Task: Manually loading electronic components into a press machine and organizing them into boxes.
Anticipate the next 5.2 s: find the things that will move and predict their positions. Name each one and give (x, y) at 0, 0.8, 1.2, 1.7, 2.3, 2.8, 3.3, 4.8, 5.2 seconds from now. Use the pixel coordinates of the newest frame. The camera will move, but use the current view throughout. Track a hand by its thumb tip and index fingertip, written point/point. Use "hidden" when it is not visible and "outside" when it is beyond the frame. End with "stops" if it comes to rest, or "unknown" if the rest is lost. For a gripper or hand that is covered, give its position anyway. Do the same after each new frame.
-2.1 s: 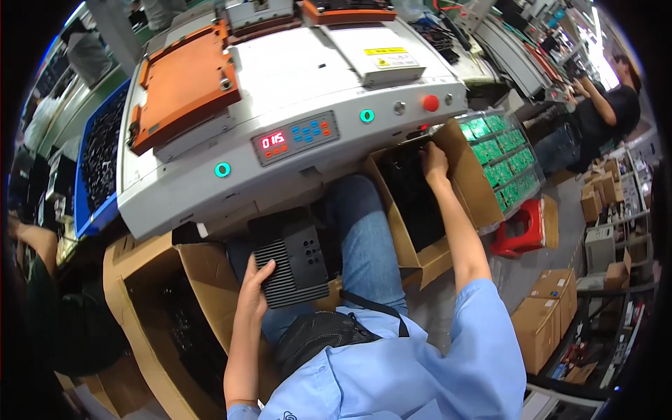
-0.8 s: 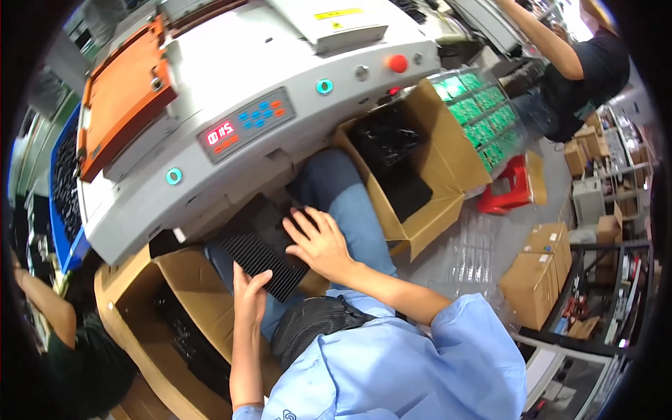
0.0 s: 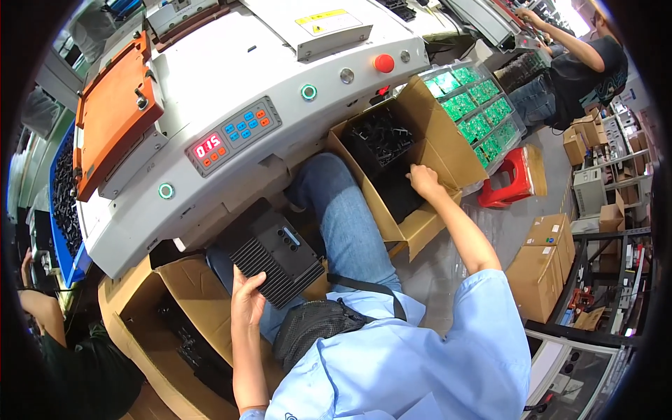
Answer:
black ribbed plastic housing: (271, 252) (273, 254) (274, 253) (271, 253) (269, 255) (269, 266) (262, 218) (146, 84) (109, 81)
black plastic cover panel: (400, 195) (408, 189) (396, 197) (400, 192) (203, 282) (236, 290) hidden hidden hidden
left hand: (264, 276)/(245, 246) (267, 276)/(251, 247) (267, 276)/(251, 247) (265, 276)/(250, 247) (274, 274)/(257, 246) (251, 274)/(250, 254) (250, 259)/(286, 265) (257, 264)/(275, 254) (251, 264)/(266, 254)
right hand: (405, 177)/(413, 174) (377, 194)/(381, 191) (394, 185)/(402, 180) (399, 181)/(420, 161) (281, 243)/(280, 204) (301, 274)/(278, 253) (326, 175)/(322, 163) (152, 29)/(176, 23) (141, 38)/(165, 36)

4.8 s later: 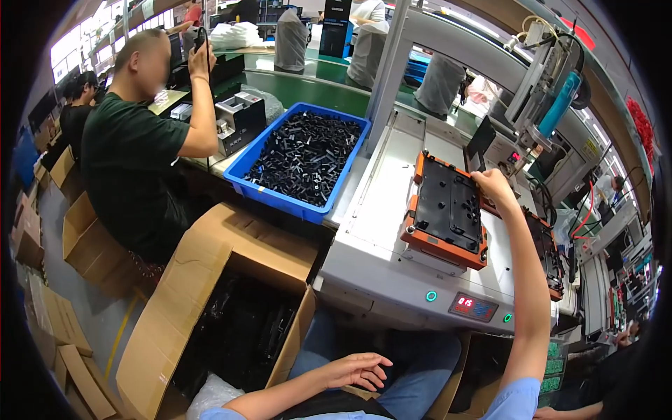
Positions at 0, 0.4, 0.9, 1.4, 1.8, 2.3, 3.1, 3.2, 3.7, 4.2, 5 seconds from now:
black ribbed plastic housing: (449, 205) (460, 190) stops
black plastic housing assembly: (545, 250) (545, 250) (545, 250) (545, 250) (545, 250) (545, 250) (545, 250) (545, 250) (564, 268) (575, 262) (567, 277)
left hand: (377, 359)/(390, 364) (374, 355)/(385, 359) (371, 355)/(381, 358) (371, 354)/(380, 357) (350, 336)/(356, 333) (226, 337)/(220, 326) (207, 350)/(192, 339) (206, 344)/(191, 334) (199, 341)/(187, 333) (219, 327)/(206, 317) (203, 344)/(187, 330)
right hand: (474, 172)/(485, 188) (484, 188)/(486, 200) (478, 252)/(479, 246) (396, 310)/(430, 286) (430, 315)/(450, 299) (533, 353)/(535, 347) (555, 253)/(552, 251) (556, 237)/(554, 239) (554, 241)/(551, 251) (570, 244)/(562, 249) (560, 288)/(558, 287)

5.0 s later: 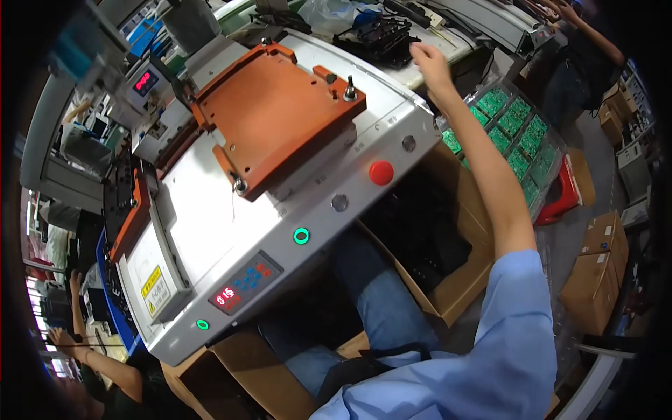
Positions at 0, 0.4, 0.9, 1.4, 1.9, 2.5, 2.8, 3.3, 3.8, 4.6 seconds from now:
black ribbed plastic housing: hidden (244, 418) (317, 338) (298, 330) (301, 328) (308, 328) (299, 326) (307, 329) stops
black plastic cover panel: hidden hidden hidden (427, 268) (427, 268) (427, 268) (427, 268) (427, 268) (425, 269) (396, 344)
left hand: (274, 418)/outside outside (307, 367)/(296, 339) (301, 355)/(288, 331) (306, 355)/(291, 332) (308, 357)/(291, 328) (293, 354)/(280, 328) (303, 356)/(287, 328) stops
right hand: (398, 45)/(398, 45) (405, 195)/(401, 186) (409, 182)/(413, 174) (328, 322)/(330, 313) (324, 316)/(330, 310) (328, 319)/(326, 303) (426, 246)/(438, 239) (451, 238)/(456, 224) (441, 245)/(448, 211) (449, 256)/(459, 246)

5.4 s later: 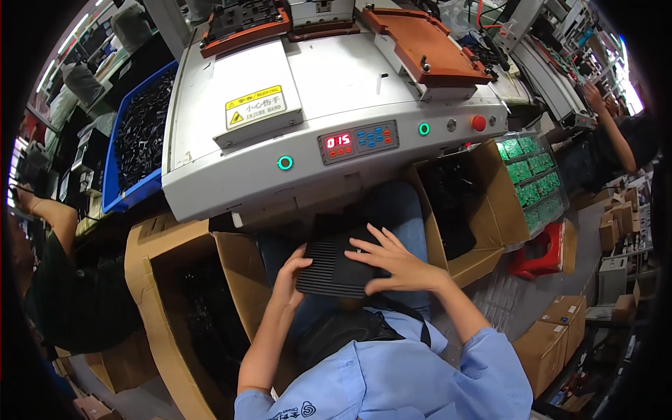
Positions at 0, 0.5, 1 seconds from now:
black ribbed plastic housing: (338, 257) (480, 71) (434, 43)
left hand: (311, 260)/(319, 242) (310, 249)/(337, 249) (323, 255)/(335, 249)
right hand: (366, 277)/(355, 246) (523, 68)/(522, 53) (445, 35)/(458, 37)

